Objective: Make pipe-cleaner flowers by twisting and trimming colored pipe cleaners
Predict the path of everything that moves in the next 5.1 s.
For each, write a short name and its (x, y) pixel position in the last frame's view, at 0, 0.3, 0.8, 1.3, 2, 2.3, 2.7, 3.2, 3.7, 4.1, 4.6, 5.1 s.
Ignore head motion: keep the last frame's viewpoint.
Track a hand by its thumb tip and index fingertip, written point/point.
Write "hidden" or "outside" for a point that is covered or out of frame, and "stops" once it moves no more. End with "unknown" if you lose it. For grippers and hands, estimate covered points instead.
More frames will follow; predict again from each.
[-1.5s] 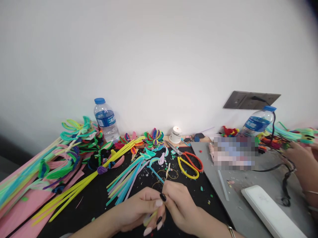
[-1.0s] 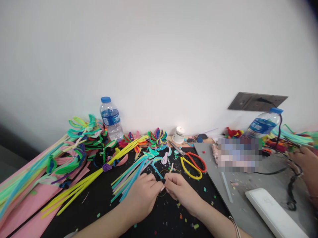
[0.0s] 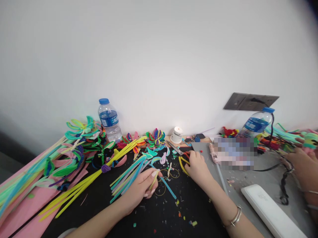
folded pale yellow pipe-cleaner petal: (154, 180) (151, 170) hidden hidden (143, 161) (143, 165) (140, 169) (143, 162) (142, 162) (141, 163) (141, 164) (137, 176)
scissors with red and yellow handles: (184, 159) (185, 159) (177, 166) (169, 180) (169, 178) (170, 178) (172, 179) (172, 177) (169, 179) (168, 180) (169, 178) (171, 178)
left hand: (159, 171)/(161, 178) (154, 167)/(155, 175) (146, 167)/(148, 172) (139, 162)/(143, 160) (139, 162)/(144, 161) (145, 160)/(145, 167) (144, 167)/(143, 169) (147, 163)/(147, 162) (141, 162)/(145, 158) (143, 164)/(146, 161) (145, 161)/(144, 165) (144, 168)/(144, 169)
right hand: (190, 163)/(188, 156) (192, 163)/(191, 160) (173, 170)/(178, 167) (167, 186)/(177, 184) (164, 186)/(177, 185) (166, 184)/(180, 182) (170, 189)/(183, 182) (169, 182)/(181, 180) (165, 185)/(179, 188) (164, 186)/(177, 189) (167, 184)/(179, 183) (169, 185)/(178, 181)

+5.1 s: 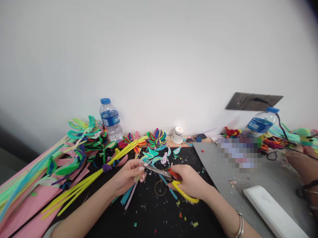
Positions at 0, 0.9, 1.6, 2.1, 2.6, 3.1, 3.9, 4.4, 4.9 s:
folded pale yellow pipe-cleaner petal: (138, 176) (145, 166) (145, 166) (146, 167) (148, 167) (152, 178) (165, 175) (163, 176) (162, 178)
scissors with red and yellow handles: (172, 178) (172, 174) (172, 176) (173, 178) (184, 157) (185, 159) (187, 160) stops
left hand: (144, 168)/(144, 169) (147, 164)/(146, 166) (148, 164)/(148, 166) (149, 165)/(148, 168) (150, 165)/(149, 168) (155, 170)/(154, 166) (162, 183)/(163, 183) (164, 185)/(162, 187) (162, 183)/(161, 189)
right hand: (170, 185)/(179, 181) (170, 184)/(177, 176) (167, 186)/(178, 179) (172, 182)/(182, 182) (183, 159)/(188, 163) (186, 159)/(188, 159) (164, 175)/(166, 175) (166, 180)/(165, 183) (164, 180)/(166, 186)

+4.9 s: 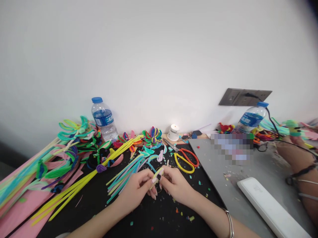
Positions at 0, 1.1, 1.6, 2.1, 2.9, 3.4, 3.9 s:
folded pale yellow pipe-cleaner petal: (158, 175) (158, 180) (161, 182) (163, 178) (159, 174) (160, 154) (160, 154)
left hand: (158, 179)/(156, 186) (162, 185)/(159, 186) (163, 189)/(160, 195) (161, 185)/(162, 191) (159, 181)/(160, 173) (135, 161)/(137, 156) (133, 158)/(137, 158)
right hand: (159, 177)/(161, 183) (162, 173)/(168, 182) (157, 179)/(164, 189) (161, 173)/(168, 184) (165, 167)/(173, 177) (175, 156)/(172, 152) (171, 161)/(168, 161)

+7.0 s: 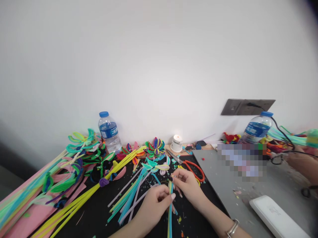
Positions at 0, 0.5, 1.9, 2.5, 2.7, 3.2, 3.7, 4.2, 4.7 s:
light blue pipe cleaner: (170, 209) (180, 191) (168, 184) (162, 187) (171, 198) (165, 197) (162, 182) (165, 184) (167, 182)
pale yellow-green pipe cleaner: (168, 210) (160, 188) (165, 196) stops
left hand: (177, 193)/(173, 203) (162, 175)/(159, 182) (163, 184)/(167, 187) (166, 183)/(172, 187) (167, 182)/(173, 189) (170, 185)/(169, 195) (160, 175)/(155, 189) (159, 177)/(154, 184) (162, 179)/(158, 187)
right hand: (170, 178)/(173, 181) (182, 165)/(182, 171) (181, 166)/(178, 163) (180, 169)/(178, 167) (183, 170)/(182, 167) (176, 172)/(175, 172) (170, 182)/(171, 185) (167, 190)/(167, 183) (169, 184)/(169, 182)

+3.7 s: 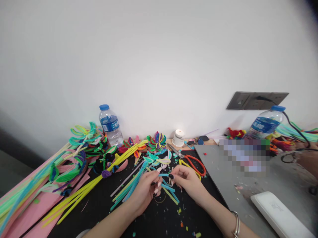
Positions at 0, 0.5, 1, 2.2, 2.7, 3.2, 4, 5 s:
light blue pipe cleaner: (163, 175) (166, 177) (167, 176) (168, 176) (168, 175) (167, 174) (169, 172) (163, 180)
left hand: (161, 169)/(156, 181) (159, 171)/(155, 176) (163, 172)/(159, 180) (165, 180)/(168, 172) (162, 178)/(168, 176) (162, 175)/(165, 173) (164, 172)/(164, 171) (165, 171)/(166, 179)
right hand: (170, 175)/(172, 178) (168, 183)/(168, 176) (169, 177)/(170, 175) (174, 169)/(177, 177) (172, 171)/(177, 178) (171, 171)/(173, 175) (175, 168)/(177, 175) (165, 187)/(170, 186)

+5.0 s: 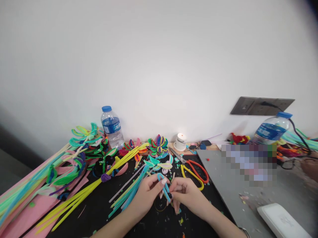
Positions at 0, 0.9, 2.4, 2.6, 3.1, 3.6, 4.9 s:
light blue pipe cleaner: (164, 186) (151, 170) hidden hidden hidden hidden hidden
light blue pipe cleaner: (170, 196) (170, 196) (163, 179) (163, 182) (165, 184) (170, 192) (170, 182)
left hand: (167, 178)/(168, 186) (156, 170)/(159, 169) (156, 173)/(164, 168) (163, 179)/(170, 175) (162, 179)/(163, 192) (172, 200)/(177, 214) (162, 184)/(160, 196)
right hand: (167, 195)/(172, 194) (176, 184)/(173, 181) (173, 183)/(170, 184) (173, 184)/(170, 184) (174, 185)/(175, 182) (172, 191)/(175, 187) (178, 175)/(180, 179)

